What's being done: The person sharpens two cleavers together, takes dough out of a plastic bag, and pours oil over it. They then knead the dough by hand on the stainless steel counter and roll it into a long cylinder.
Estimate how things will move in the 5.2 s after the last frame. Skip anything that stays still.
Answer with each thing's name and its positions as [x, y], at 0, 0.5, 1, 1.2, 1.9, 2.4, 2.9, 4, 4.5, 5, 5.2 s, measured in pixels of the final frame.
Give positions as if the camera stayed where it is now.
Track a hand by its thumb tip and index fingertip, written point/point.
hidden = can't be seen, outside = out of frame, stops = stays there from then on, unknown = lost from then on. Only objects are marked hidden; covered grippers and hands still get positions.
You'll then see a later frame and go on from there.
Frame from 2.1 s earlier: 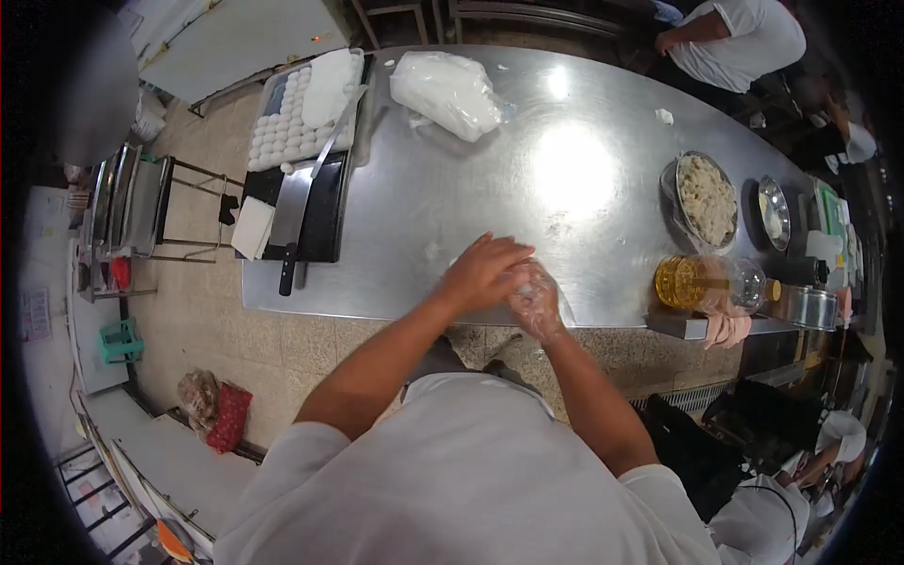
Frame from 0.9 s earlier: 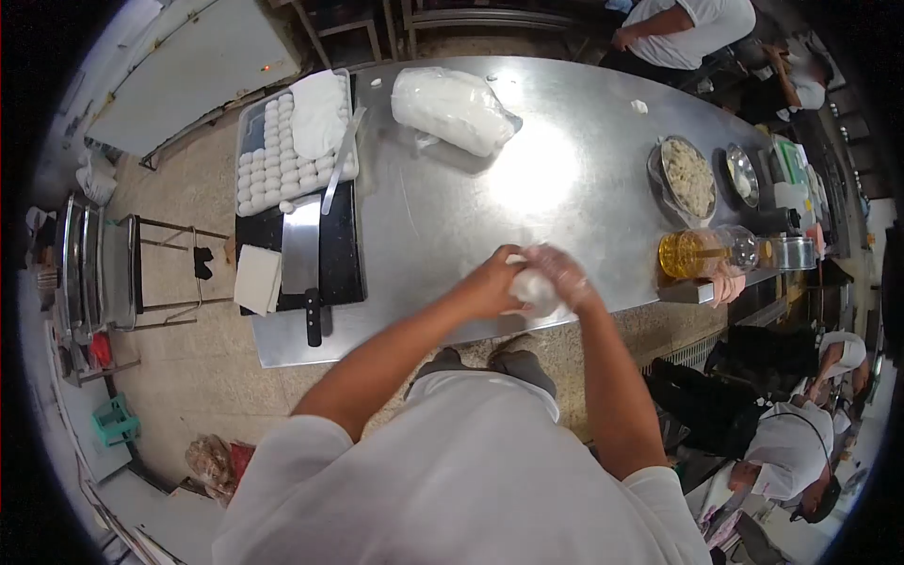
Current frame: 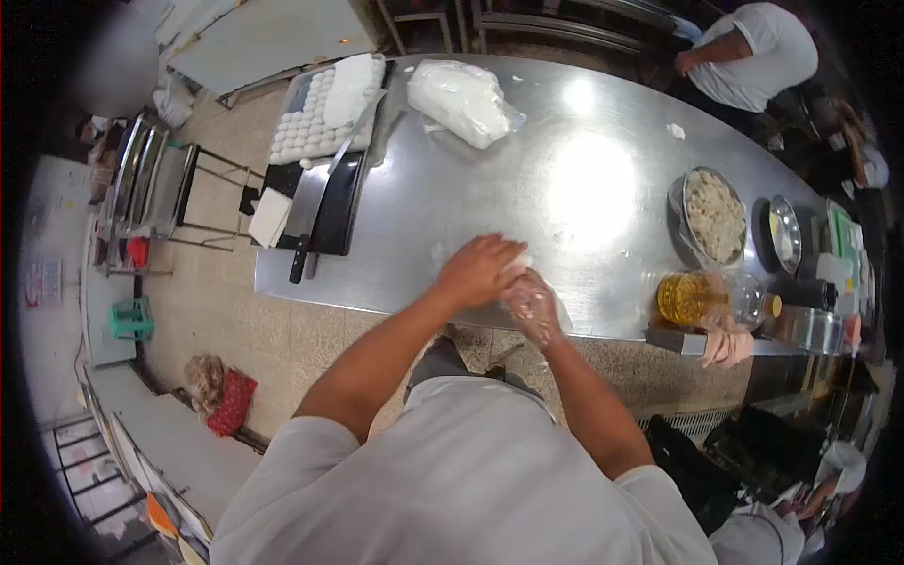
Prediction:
white dough piece: [520, 268] [479, 266] [479, 252] [479, 252] [479, 252] [480, 271] [494, 305] [493, 231] [503, 235] [498, 289] [503, 250]
large dough lump in plastic bag: [462, 102] [462, 102] [462, 102] [462, 102] [477, 91] [467, 91] stops
clear plastic glove: [535, 307] [514, 236] [518, 220] [496, 139] [461, 132] stops
left hand: [520, 266]/[518, 243] [500, 234]/[498, 199] [499, 140]/[500, 158] [497, 94]/[489, 108] [461, 107]/[457, 61] [518, 211]/[525, 195] [526, 358]/[530, 316] [413, 239]/[426, 219] [517, 233]/[521, 202] [506, 312]/[491, 277] [520, 226]/[507, 191]
right hand: [501, 284]/[503, 268] [491, 224]/[506, 198] [489, 186]/[484, 187] [460, 203]/[485, 161] [513, 103]/[486, 103] [467, 228]/[473, 192] [482, 311]/[486, 274] [471, 198]/[492, 175] [490, 235]/[506, 205] [507, 337]/[514, 302] [608, 347]/[624, 333]

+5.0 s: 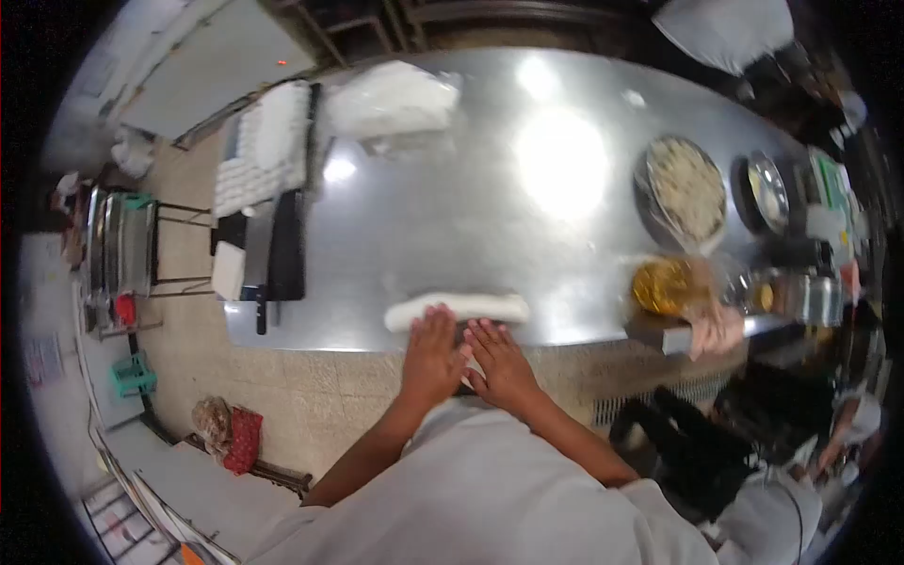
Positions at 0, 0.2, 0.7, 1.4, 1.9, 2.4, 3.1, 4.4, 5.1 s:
white dough piece: [458, 309] [457, 267] [461, 292] [461, 289] [461, 289] [461, 289] [459, 283] [398, 275] [398, 275]
cooking oil bottle: [692, 288] [692, 288] [700, 269] [602, 232] [566, 213] [655, 238] [695, 267] stops
left hand: [466, 336]/[446, 301] [468, 240]/[448, 205] [467, 317]/[469, 289] [304, 331]/[314, 324] [307, 336]/[309, 326] [362, 338]/[371, 334] [432, 300]/[433, 257] [492, 552]/[501, 545] outside/[645, 545]
right hand: [471, 361]/[473, 324] [581, 356]/[598, 338] [688, 252]/[697, 247] [589, 198]/[625, 218] [547, 223]/[579, 224] [692, 237]/[680, 252] [488, 294]/[487, 255] [531, 305]/[533, 305] [573, 308]/[573, 305]

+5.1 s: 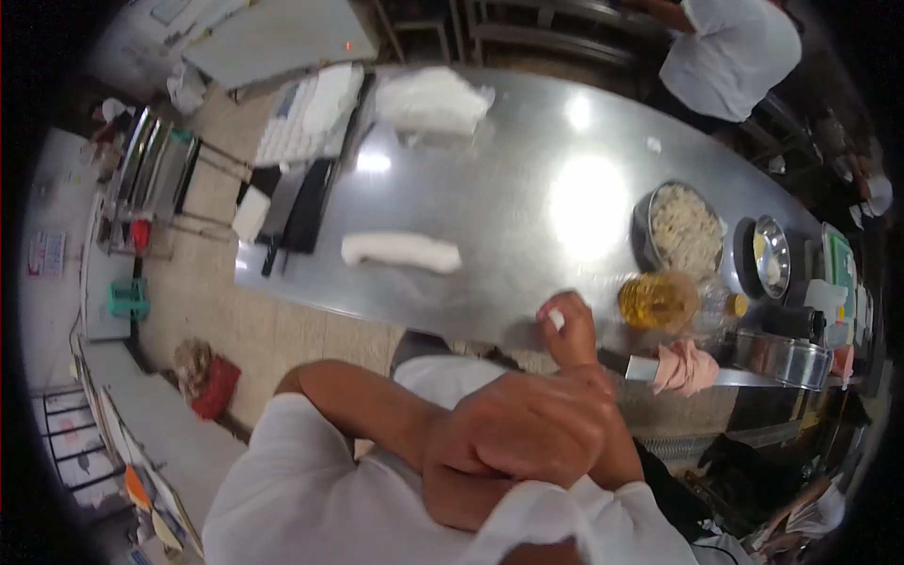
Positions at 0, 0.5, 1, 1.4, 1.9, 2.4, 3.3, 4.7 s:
white dough piece: [401, 250] [401, 250] [385, 248] [391, 278] [439, 229] [436, 267] [451, 257] [444, 275]
left hand: [545, 525]/[536, 492] outside [378, 399]/[391, 394] [386, 293]/[382, 257] [444, 227]/[444, 192] [421, 262]/[422, 233] [443, 239]/[436, 207] [426, 267]/[414, 231]
right hand: [547, 313]/[547, 309] [530, 319]/[531, 316] [413, 251]/[420, 235] [393, 299]/[409, 268] [426, 201]/[454, 187] [425, 261]/[445, 236] [430, 234]/[446, 206] [425, 268]/[434, 237]

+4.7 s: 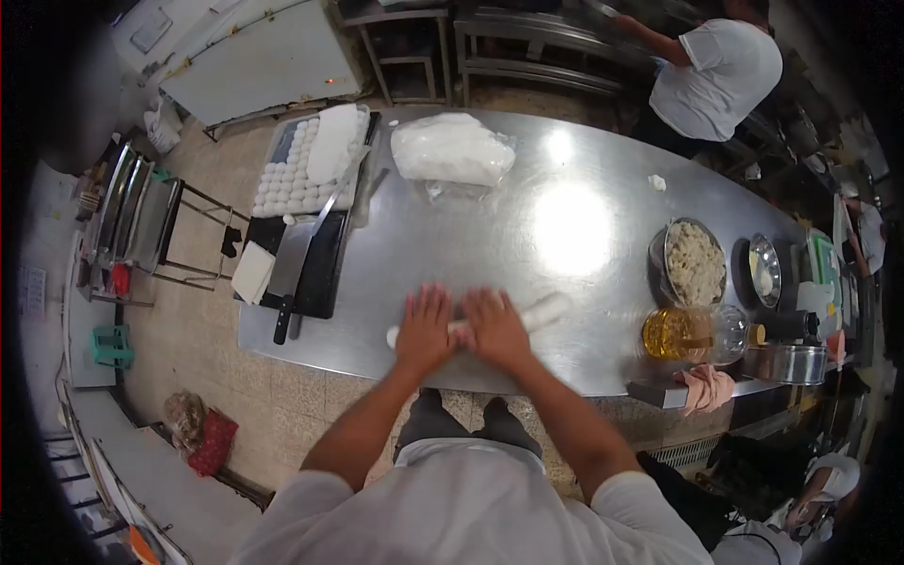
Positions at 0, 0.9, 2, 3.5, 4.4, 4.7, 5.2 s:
white dough piece: [477, 332] [455, 345] [489, 330] [486, 341] [473, 317] [477, 324] [488, 351]
left hand: [461, 326]/[445, 290] [407, 351]/[406, 319] [492, 330]/[483, 298] [451, 352]/[436, 317] [399, 314]/[389, 283] [403, 300]/[393, 269] [430, 345]/[416, 312]
right hand: [463, 328]/[468, 295] [460, 352]/[475, 320] [469, 340]/[474, 300] [480, 357]/[485, 322] [514, 324]/[528, 291] [522, 330]/[538, 297] [526, 368]/[537, 335]

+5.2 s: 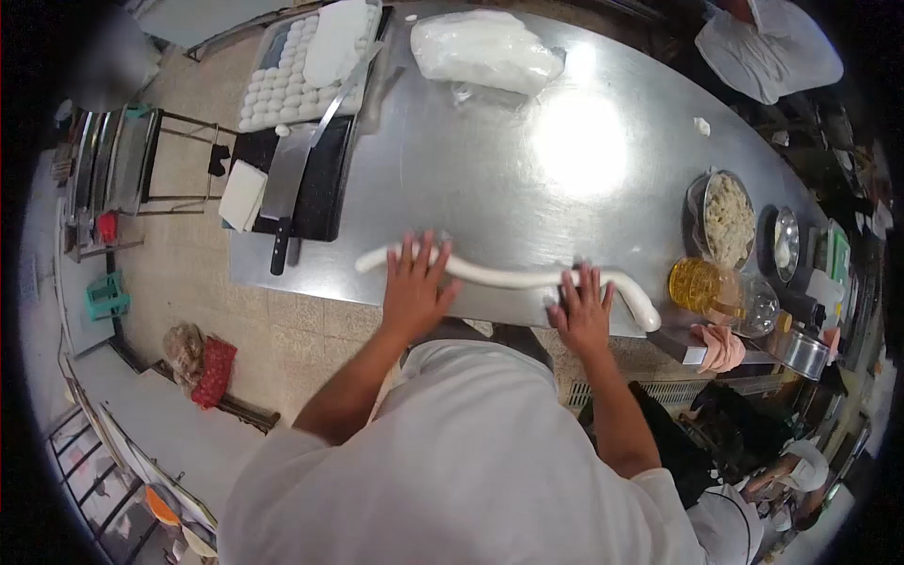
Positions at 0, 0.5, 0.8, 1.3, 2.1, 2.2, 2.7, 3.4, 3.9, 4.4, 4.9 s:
white dough piece: [514, 280] [505, 262] [452, 238] [419, 251] [405, 257] [410, 259] [388, 249] [379, 256] [396, 253] [396, 255] [384, 269]
left hand: [451, 270]/[436, 232] [419, 266]/[407, 234] [313, 248]/[304, 244] [431, 187]/[438, 167] [333, 364]/[330, 337] [340, 372]/[339, 345] [425, 266]/[429, 241] [511, 299]/[515, 264] [530, 222]/[522, 183] [538, 200]/[518, 162] [502, 248]/[491, 207]
right hand: [552, 300]/[566, 265] [623, 278]/[638, 258] [579, 282]/[592, 261] [499, 197]/[532, 168] [509, 289]/[527, 248] [510, 307]/[521, 267] [503, 277]/[533, 244] [506, 312]/[529, 281] [526, 235]/[538, 196] [539, 201]/[555, 169] [522, 257]/[540, 223]

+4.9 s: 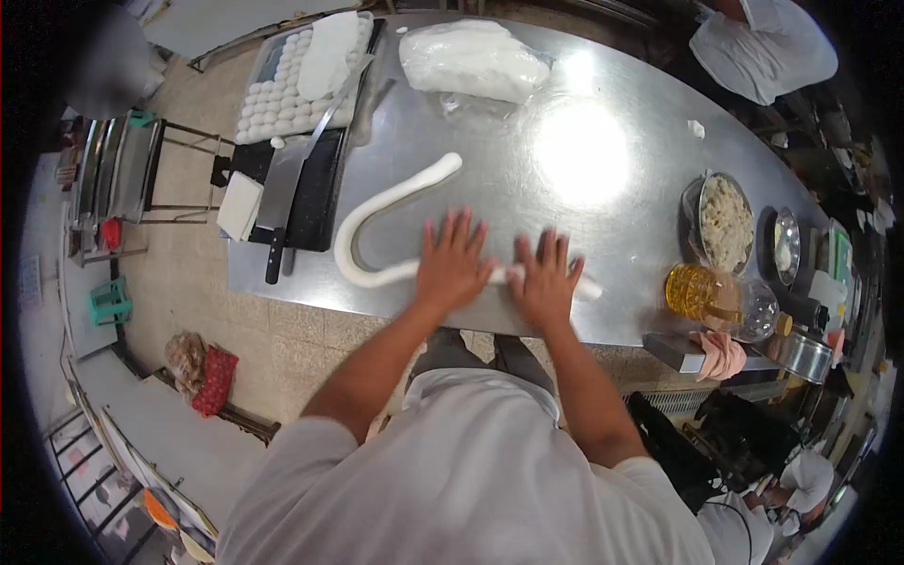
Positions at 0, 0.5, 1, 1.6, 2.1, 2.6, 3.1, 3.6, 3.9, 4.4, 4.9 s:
white dough piece: [374, 278] [375, 304] [383, 259] [386, 270] [372, 264] [352, 275] [437, 259] [488, 283] [499, 243] [492, 264] [498, 293]
left hand: [491, 257]/[480, 216] [455, 313]/[448, 271] [514, 305]/[516, 269] [526, 320]/[519, 278] [468, 247]/[469, 225] [432, 267]/[427, 243] [417, 291]/[420, 273] [485, 295]/[465, 254] [487, 208]/[462, 170] [489, 237]/[468, 197] [516, 282]/[501, 241]
right hand: [512, 267]/[530, 231] [518, 326]/[529, 291] [533, 319]/[546, 281] [555, 328]/[573, 287] [572, 243]/[590, 210] [423, 172]/[412, 147] [574, 255]/[572, 233] [546, 307]/[567, 273] [564, 221]/[586, 193] [563, 278]/[583, 244] [560, 317]/[585, 284]

